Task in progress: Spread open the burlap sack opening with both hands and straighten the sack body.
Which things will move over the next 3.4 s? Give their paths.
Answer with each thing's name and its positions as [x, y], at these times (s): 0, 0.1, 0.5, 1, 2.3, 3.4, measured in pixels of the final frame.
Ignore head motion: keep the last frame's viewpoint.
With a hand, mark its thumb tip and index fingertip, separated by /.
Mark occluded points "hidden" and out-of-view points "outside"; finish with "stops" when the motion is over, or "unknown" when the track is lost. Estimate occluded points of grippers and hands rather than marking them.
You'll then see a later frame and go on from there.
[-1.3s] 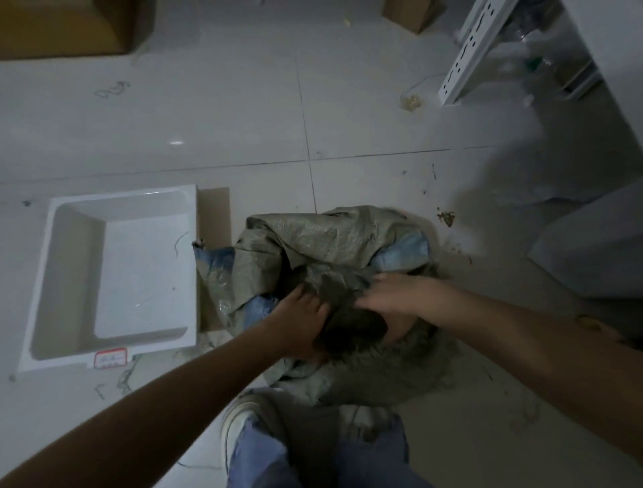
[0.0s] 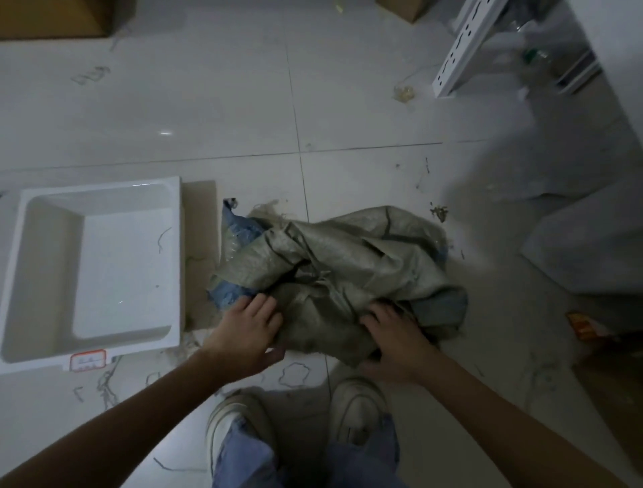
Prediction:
gray-green woven sack with blue patches: [340, 279] [337, 279] [333, 278] [329, 272] [323, 274] [317, 270]
left hand: [280, 348]/[264, 332] [282, 313]/[276, 295] [282, 258]/[282, 214] [217, 215]/[231, 215] [328, 291]/[317, 245] [283, 297]/[284, 235]
right hand: [355, 357]/[365, 328] [371, 314]/[385, 300] [381, 259]/[399, 237] [413, 220]/[404, 227] [337, 312]/[326, 285] [347, 327]/[335, 258]

